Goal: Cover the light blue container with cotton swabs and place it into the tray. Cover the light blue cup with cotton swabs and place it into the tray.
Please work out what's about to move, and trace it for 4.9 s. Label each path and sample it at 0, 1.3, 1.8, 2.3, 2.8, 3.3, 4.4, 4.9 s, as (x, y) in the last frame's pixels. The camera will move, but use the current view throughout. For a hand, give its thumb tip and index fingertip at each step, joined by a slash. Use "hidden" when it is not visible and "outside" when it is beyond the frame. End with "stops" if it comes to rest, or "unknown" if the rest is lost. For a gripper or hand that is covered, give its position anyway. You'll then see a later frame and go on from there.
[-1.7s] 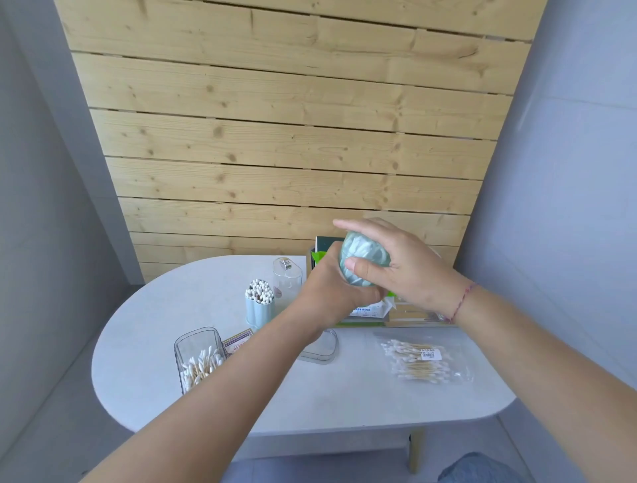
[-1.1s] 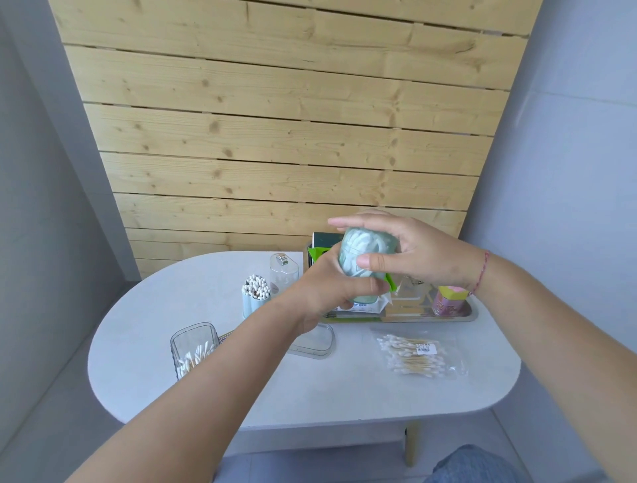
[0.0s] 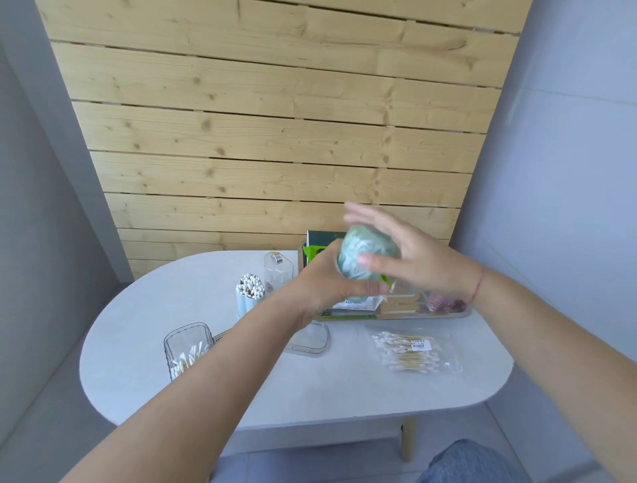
teal cotton swab container with domed lid: (365, 259) (453, 252) (433, 273) stops
light blue cup of cotton swabs: (250, 294) (250, 294) (250, 294) (250, 294) (250, 294) (252, 299) (304, 248) (331, 255)
clear tall cup cover: (278, 270) (278, 270) (278, 270) (278, 270) (278, 270) (271, 268) (344, 213) (366, 205)
left hand: (388, 284)/(376, 250) (445, 265)/(450, 257) (428, 276)/(434, 276) (430, 277)/(431, 278) (275, 248)/(283, 232) (249, 318)/(257, 270) (314, 256)/(304, 232) (342, 263)/(336, 238)
right hand: (354, 258)/(341, 212) (452, 262)/(449, 243) (441, 262)/(432, 266) (441, 256)/(445, 276) (314, 248)/(308, 232) (265, 281)/(263, 249) (340, 231)/(339, 180) (370, 225)/(359, 168)

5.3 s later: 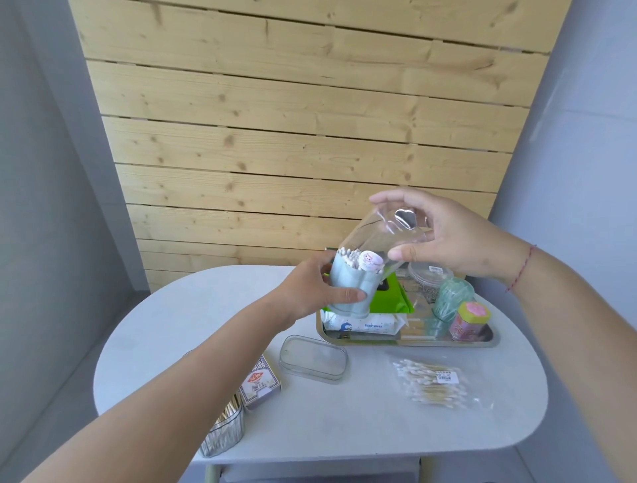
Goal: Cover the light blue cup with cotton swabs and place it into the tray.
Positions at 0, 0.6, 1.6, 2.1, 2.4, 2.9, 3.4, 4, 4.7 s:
light blue cup of cotton swabs: (353, 283) (362, 274) (436, 236) (429, 270) (416, 277) (411, 281) (406, 277) (403, 269) (401, 268)
clear tall cup cover: (384, 237) (371, 246) (437, 224) (430, 257) (417, 266) (412, 268) (408, 267) (403, 260) (402, 261)
left hand: (364, 294)/(357, 262) (373, 295)/(363, 255) (439, 242)/(434, 223) (426, 251)/(429, 253) (414, 249)/(413, 257) (401, 249)/(408, 257) (399, 241)/(402, 257) (391, 238)/(392, 251) (401, 234)/(406, 246)
right hand: (387, 255)/(370, 200) (373, 248)/(363, 208) (449, 212)/(437, 229) (432, 247)/(417, 262) (422, 259)/(410, 269) (423, 263)/(412, 280) (409, 266)/(403, 280) (408, 267)/(402, 272) (418, 264)/(407, 268)

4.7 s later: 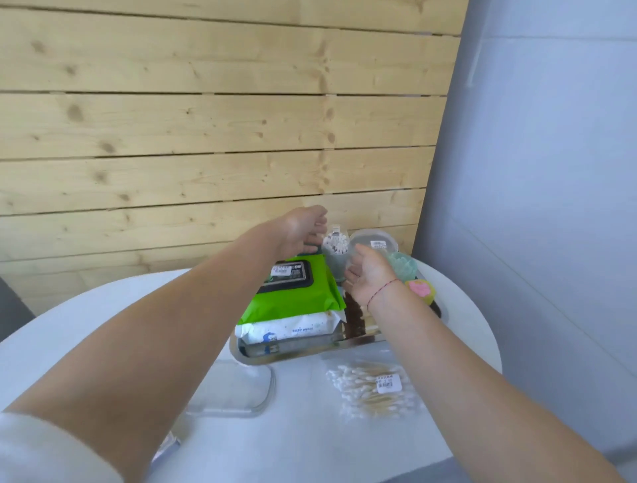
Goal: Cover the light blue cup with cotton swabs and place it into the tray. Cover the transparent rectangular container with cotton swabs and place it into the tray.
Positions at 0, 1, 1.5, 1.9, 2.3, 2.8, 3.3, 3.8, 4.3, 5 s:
transparent rectangular container of cotton swabs: hidden outside (78, 477) (101, 474) (89, 479) outside (83, 475) (89, 471) (129, 460) (273, 417)
transparent rectangular lid: (232, 388) (202, 384) (158, 378) (83, 446) (70, 417) (51, 457) (72, 456) (79, 454) (120, 431) (272, 392)
left hand: (326, 211)/(333, 224) outside/(2, 414) outside outside/(13, 420) outside/(2, 428) outside/(8, 424) (23, 440)/(51, 405) (47, 429)/(76, 411) (60, 436)/(86, 398) (233, 397)/(237, 372)
right hand: (351, 244)/(340, 249) (189, 407)/(203, 361) (103, 365)/(143, 323) (0, 472)/(74, 393) outside/(54, 348) outside/(93, 455) outside/(67, 456) outside/(66, 451) outside/(115, 418) (284, 439)/(273, 355)

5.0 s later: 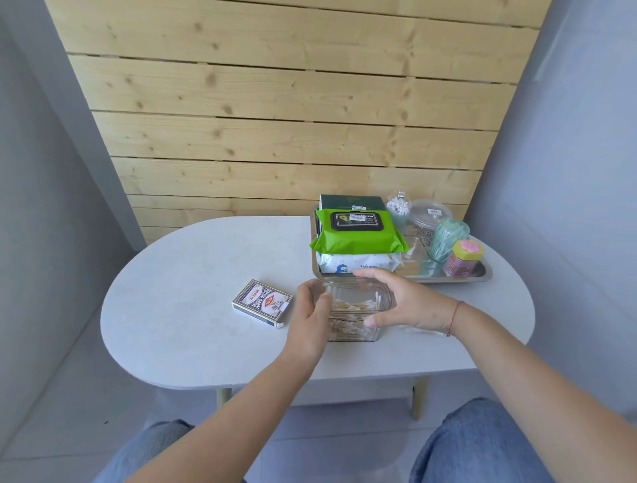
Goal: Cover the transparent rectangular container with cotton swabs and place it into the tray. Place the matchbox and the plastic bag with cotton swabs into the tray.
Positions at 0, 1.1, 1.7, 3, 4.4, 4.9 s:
transparent rectangular container of cotton swabs: (350, 314) (346, 312) (346, 313) (409, 261) (427, 242) (426, 245)
transparent rectangular lid: (351, 296) (346, 295) (346, 296) (416, 243) (430, 228) (428, 231)
left hand: (326, 292)/(327, 279) (346, 329)/(330, 287) (344, 330)/(333, 286) (398, 245)/(383, 215) (429, 203)/(430, 207) (236, 287)/(247, 281)
right hand: (362, 323)/(353, 273) (352, 316)/(343, 270) (350, 320)/(342, 276) (428, 284)/(440, 241) (443, 256)/(446, 239) (307, 313)/(307, 311)

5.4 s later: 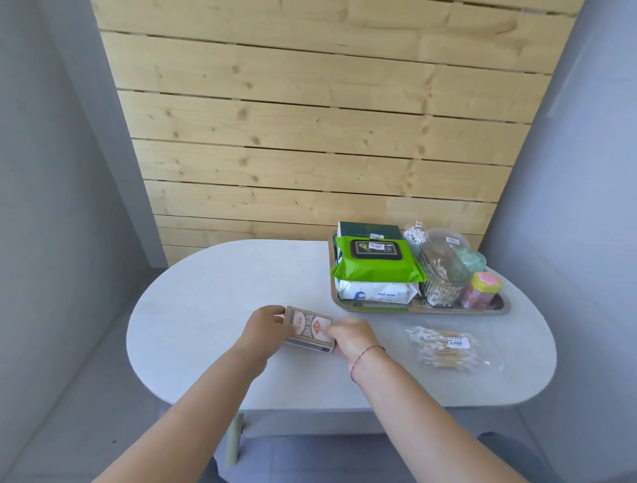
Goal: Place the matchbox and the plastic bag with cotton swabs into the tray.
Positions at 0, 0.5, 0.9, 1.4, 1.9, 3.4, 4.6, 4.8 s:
small printed card box (matchbox): (310, 329) (382, 284) (383, 291) (416, 290) stops
plastic bag of cotton swabs: (448, 349) (448, 349) (448, 349) (448, 349) (439, 338) (421, 329) (411, 330) (409, 330)
left hand: (292, 331)/(297, 321) (354, 284)/(353, 274) (345, 285)/(344, 285) (411, 332)/(411, 320) (423, 316)/(412, 322) (430, 302)/(427, 300) (378, 300)/(377, 305) (369, 301)/(369, 306)
right hand: (324, 336)/(327, 335) (392, 287)/(387, 271) (391, 283)/(388, 286) (481, 308)/(470, 301) (452, 321)/(455, 317) (441, 309)/(444, 305) (446, 312)/(450, 313) (444, 313)/(449, 314)

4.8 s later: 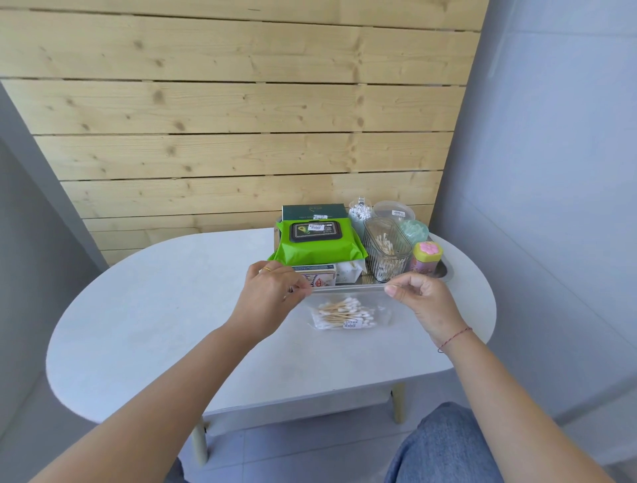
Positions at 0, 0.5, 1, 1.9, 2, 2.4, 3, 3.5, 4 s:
plastic bag of cotton swabs: (346, 311) (345, 316) (345, 314) (354, 312) (361, 309) (385, 269) (381, 269) (377, 269) (374, 272)
left hand: (306, 286)/(306, 291) (318, 295)/(313, 282) (340, 306)/(340, 308) (343, 301)/(353, 297) (357, 315)/(360, 294) (375, 273)/(369, 261) (349, 294)/(355, 281) (345, 304)/(357, 293) (351, 315)/(353, 302)
right hand: (383, 288)/(386, 289) (381, 289)/(382, 283) (354, 305)/(355, 303) (368, 311)/(356, 299) (373, 306)/(363, 298) (389, 268)/(395, 253) (387, 287)/(391, 269) (395, 275)/(392, 273) (398, 289)/(387, 282)

